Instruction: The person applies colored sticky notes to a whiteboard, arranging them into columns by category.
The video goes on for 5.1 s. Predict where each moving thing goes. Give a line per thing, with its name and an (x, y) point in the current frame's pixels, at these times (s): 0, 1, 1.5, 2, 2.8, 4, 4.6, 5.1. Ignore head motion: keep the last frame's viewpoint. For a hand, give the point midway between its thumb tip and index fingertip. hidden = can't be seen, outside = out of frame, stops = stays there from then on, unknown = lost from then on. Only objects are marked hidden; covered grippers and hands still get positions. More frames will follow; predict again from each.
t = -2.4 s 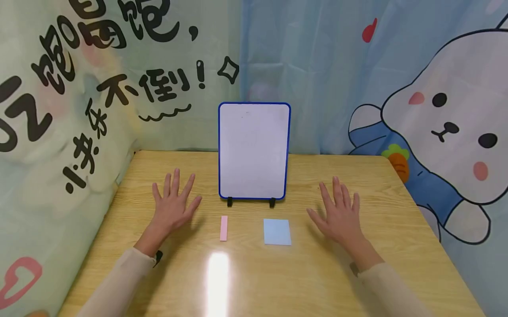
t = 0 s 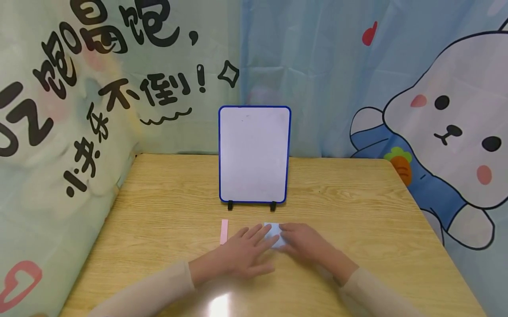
light blue square sticky note: (277, 235) (277, 229) (277, 229) (277, 228) (278, 224) (280, 219) (281, 217) (281, 215)
right hand: (295, 236) (296, 225) (297, 224) (299, 220) (300, 215) (302, 210) (303, 208) (305, 206)

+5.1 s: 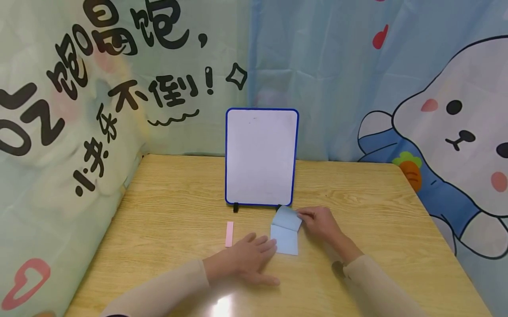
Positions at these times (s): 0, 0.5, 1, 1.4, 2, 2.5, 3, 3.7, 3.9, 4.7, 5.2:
light blue square sticky note: (287, 218) (289, 216) (290, 215) (295, 206) (291, 189) (282, 167) (267, 148) (250, 136) (248, 135) (245, 138) (245, 139)
right hand: (311, 210) (313, 208) (315, 207) (319, 202) (315, 186) (308, 167) (294, 151) (276, 138) (275, 136) (270, 141) (269, 144)

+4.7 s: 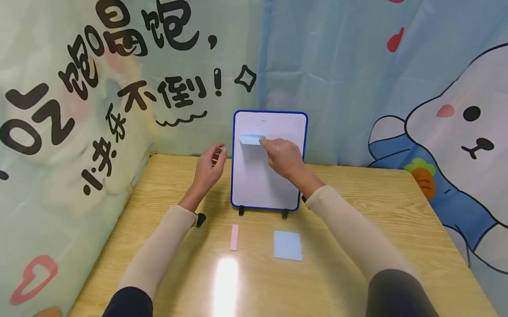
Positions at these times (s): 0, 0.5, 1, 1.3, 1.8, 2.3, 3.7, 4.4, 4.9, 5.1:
left hand: (245, 149) (247, 128) (255, 126) stops
right hand: (278, 144) (277, 147) (277, 148) (278, 149) (276, 152) (269, 154) (274, 154) unknown

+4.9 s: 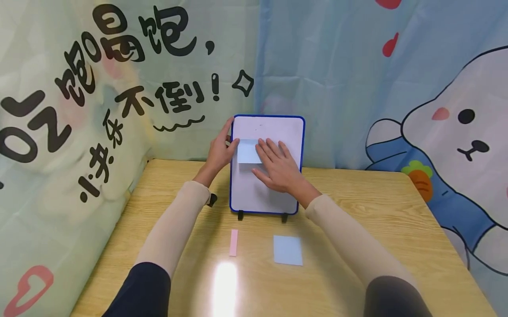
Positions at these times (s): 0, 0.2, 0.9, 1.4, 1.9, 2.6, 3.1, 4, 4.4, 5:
left hand: (254, 130) (254, 130) (247, 137) (236, 161) unknown
right hand: (271, 158) (274, 158) (290, 161) (317, 177) (328, 193) (326, 202) (320, 211) (301, 238) (300, 247) (304, 252)

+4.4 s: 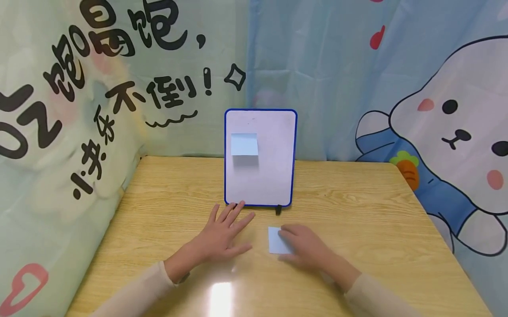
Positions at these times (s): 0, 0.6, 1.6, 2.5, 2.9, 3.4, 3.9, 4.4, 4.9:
left hand: (268, 224) (287, 252) (289, 267) (293, 261) stops
right hand: (294, 237) (299, 242) (299, 240) (304, 240) (303, 245) (302, 243) (300, 238) (299, 240) (300, 236)

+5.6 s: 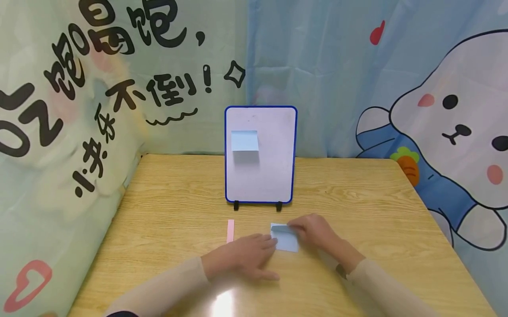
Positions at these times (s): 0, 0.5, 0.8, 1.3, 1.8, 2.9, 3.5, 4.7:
light blue square sticky note: (283, 229) (283, 226) (283, 225) (284, 223) (284, 219) (289, 210) (289, 210) (279, 184)
right hand: (305, 221) (304, 217) (302, 215) (302, 213) (304, 210) (311, 203) (313, 205) (304, 181)

